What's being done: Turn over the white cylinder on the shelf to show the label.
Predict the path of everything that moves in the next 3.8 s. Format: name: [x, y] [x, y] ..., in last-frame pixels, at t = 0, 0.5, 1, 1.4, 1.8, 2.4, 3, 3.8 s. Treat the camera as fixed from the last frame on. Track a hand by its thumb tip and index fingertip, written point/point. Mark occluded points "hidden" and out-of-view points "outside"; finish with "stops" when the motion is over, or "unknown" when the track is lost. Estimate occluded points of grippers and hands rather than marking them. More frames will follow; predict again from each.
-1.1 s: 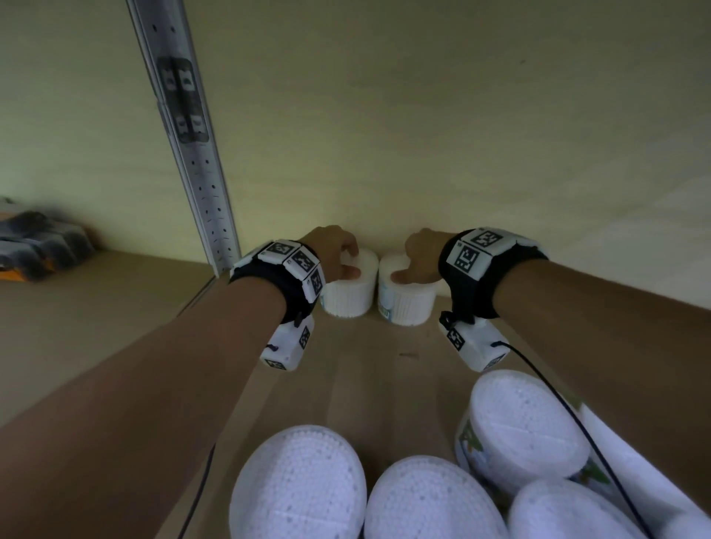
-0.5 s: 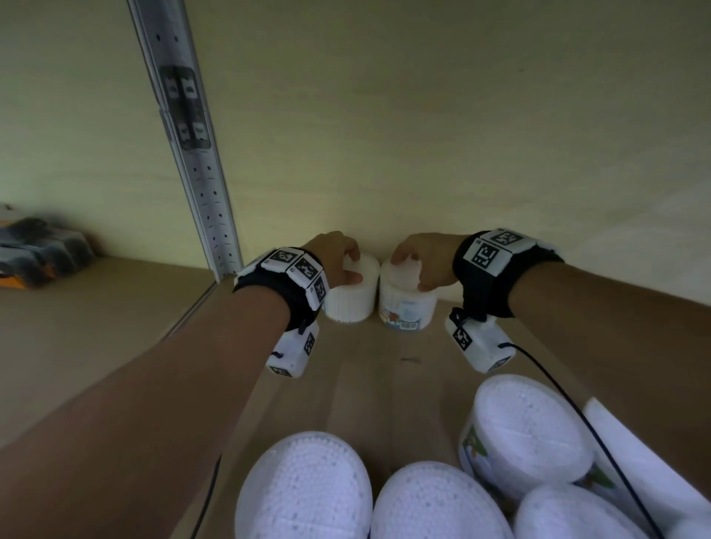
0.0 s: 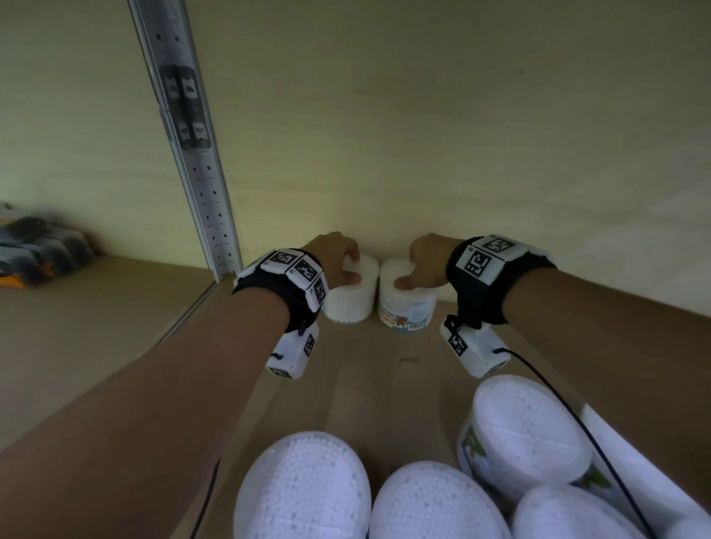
left hand: [358, 276]/[353, 257] [358, 277]/[354, 259] [359, 276]/[355, 257] [328, 269]/[364, 267] [369, 266]/[347, 253] [339, 270]/[369, 263] [371, 270]/[344, 258] [335, 273]/[368, 263]
right hand: [392, 281]/[416, 264] [411, 284]/[402, 253] [410, 282]/[399, 251] [409, 281]/[400, 251] [412, 278]/[406, 257] [411, 279]/[406, 261] [412, 280]/[406, 262] [412, 278]/[401, 258]

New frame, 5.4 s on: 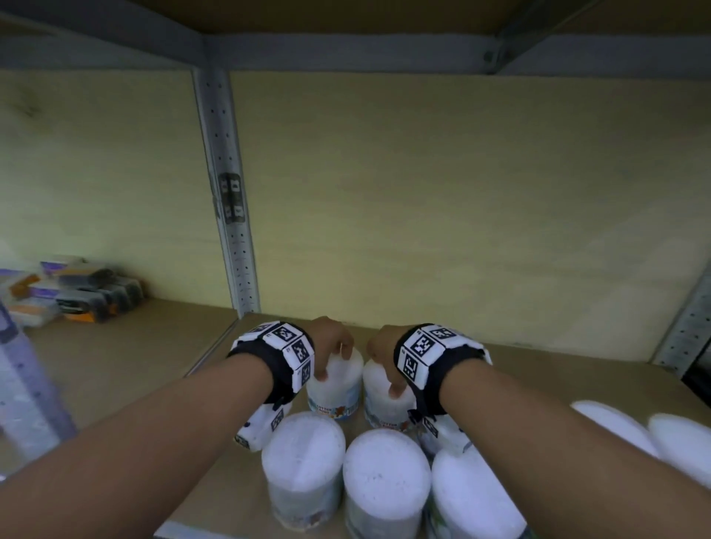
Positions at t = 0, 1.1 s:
white cylindrical cotton bud tub: [334, 386] [331, 407]
white cylindrical cotton bud tub: [388, 397] [387, 413]
left hand: [326, 376]/[345, 353] [343, 383]/[348, 361]
right hand: [389, 367]/[379, 349] [413, 396]/[416, 381]

